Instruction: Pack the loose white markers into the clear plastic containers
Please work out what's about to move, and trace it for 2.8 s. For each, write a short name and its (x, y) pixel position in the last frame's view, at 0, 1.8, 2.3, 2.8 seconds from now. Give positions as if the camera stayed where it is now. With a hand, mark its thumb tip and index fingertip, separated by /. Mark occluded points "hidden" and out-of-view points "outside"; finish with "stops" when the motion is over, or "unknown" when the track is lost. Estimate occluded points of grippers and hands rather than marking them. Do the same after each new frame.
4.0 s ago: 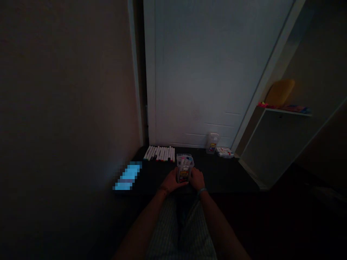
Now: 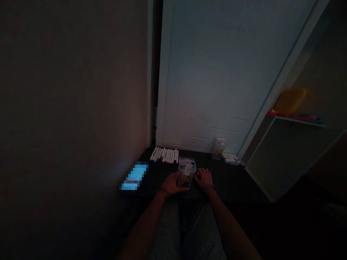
right hand: (196, 175)/(197, 172) (206, 172)/(206, 169) (204, 172)/(204, 169) (203, 172)/(203, 171)

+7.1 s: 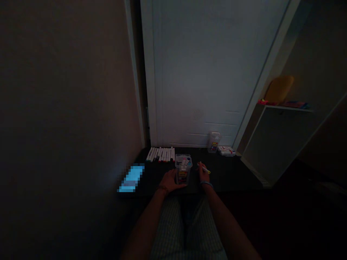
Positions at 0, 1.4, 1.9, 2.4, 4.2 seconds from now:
white marker with yellow cap: (204, 168) (191, 154) (185, 154) (180, 161) hidden
right hand: (202, 164)/(198, 165) (194, 149)/(193, 151) (182, 154)/(180, 154) (179, 159)/(179, 148) (194, 169)/(190, 170)

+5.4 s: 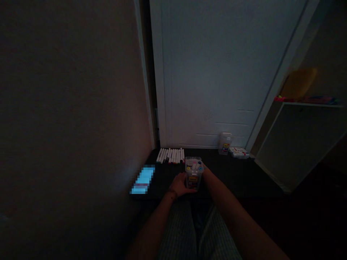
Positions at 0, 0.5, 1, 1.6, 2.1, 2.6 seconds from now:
white marker with pink cap: (183, 155) (183, 155) (186, 157) (198, 160) (208, 164) (212, 166)

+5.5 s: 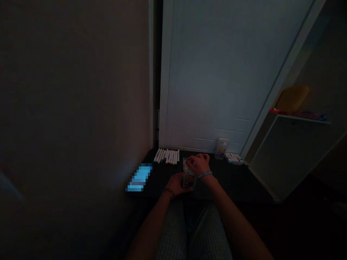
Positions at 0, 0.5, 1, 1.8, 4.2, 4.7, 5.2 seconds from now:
white marker with dark cap: (178, 156) (178, 156) (178, 156) (178, 156) (178, 156) (181, 156) (189, 161)
right hand: (188, 162)/(187, 161) (207, 165)/(203, 163) (188, 183)/(191, 173) (189, 182)/(193, 173) unknown

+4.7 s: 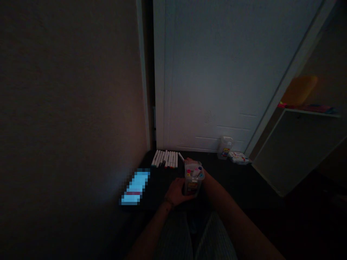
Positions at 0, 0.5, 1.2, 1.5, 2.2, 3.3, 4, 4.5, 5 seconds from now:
white marker with dark cap: (182, 158) (191, 163) (204, 170) (213, 173) (223, 161) (198, 165) hidden hidden hidden
right hand: (183, 161)/(183, 158) (198, 175)/(198, 170) (208, 177)/(206, 174) (217, 175)/(215, 173) (245, 166)/(235, 164) (196, 164)/(197, 160) (208, 165)/(202, 165) (203, 165)/(196, 165) (199, 165)/(192, 164)

